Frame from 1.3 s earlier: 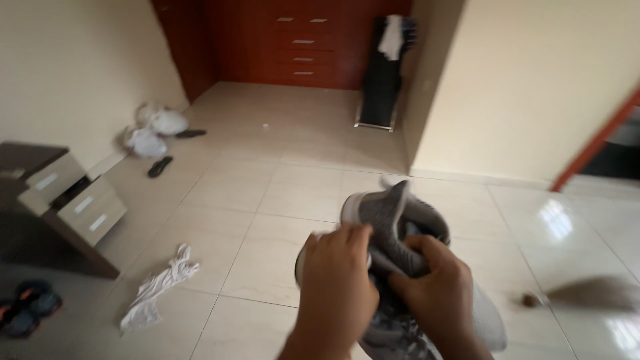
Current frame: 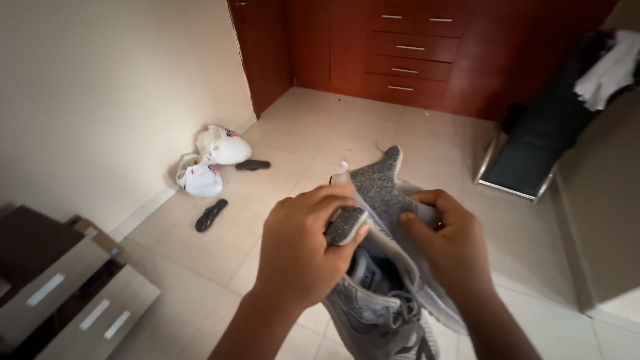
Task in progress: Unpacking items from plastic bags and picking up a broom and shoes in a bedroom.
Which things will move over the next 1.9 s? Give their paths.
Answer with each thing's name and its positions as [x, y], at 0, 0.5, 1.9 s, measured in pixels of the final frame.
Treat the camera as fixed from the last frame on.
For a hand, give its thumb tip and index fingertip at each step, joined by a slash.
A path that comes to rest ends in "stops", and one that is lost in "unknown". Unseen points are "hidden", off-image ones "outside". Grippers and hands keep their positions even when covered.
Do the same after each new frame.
grey knit sneaker: [374, 298] [350, 150] [292, 56]
grey knit sneaker: [402, 235] [364, 111] [296, 44]
left hand: [364, 228]/[354, 210] [342, 126]/[338, 116] [285, 55]/[291, 54]
right hand: [404, 219]/[407, 209] [358, 132]/[362, 124] [298, 54]/[293, 51]

